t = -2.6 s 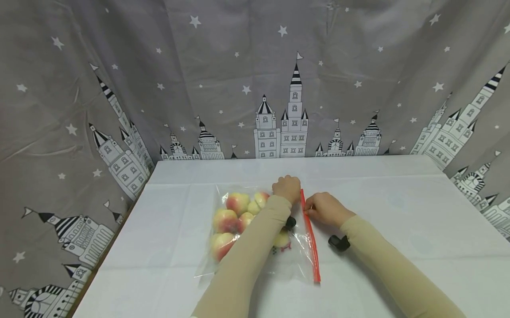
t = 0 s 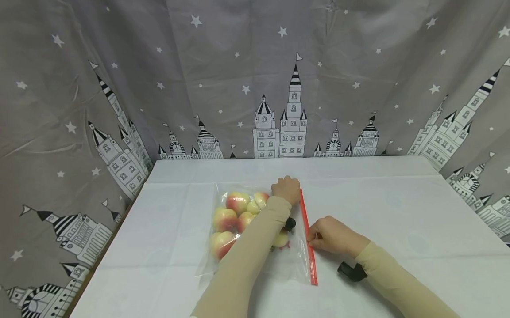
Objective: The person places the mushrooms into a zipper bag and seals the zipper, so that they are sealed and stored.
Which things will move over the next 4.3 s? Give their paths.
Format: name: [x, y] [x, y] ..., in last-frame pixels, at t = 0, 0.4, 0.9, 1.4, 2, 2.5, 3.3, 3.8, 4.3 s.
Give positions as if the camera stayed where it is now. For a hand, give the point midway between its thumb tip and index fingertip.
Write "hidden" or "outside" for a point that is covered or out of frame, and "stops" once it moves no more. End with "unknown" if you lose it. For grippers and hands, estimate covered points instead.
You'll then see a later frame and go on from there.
left hand: [285, 190] [287, 189] [286, 190] [286, 190] [286, 191] [286, 193] [217, 200] [177, 206] [234, 206]
right hand: [303, 244] [305, 250] [307, 259] [307, 268] [309, 276] [310, 277] [348, 219] [365, 203] [282, 210]

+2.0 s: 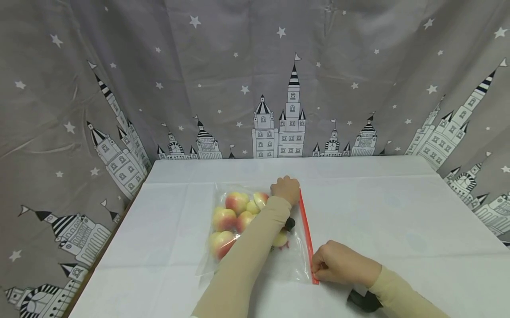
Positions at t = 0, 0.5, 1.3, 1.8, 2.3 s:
left hand: [285, 190] [285, 193] [216, 200] [176, 206] [234, 206]
right hand: [308, 276] [309, 276] [346, 218] [363, 203] [281, 210]

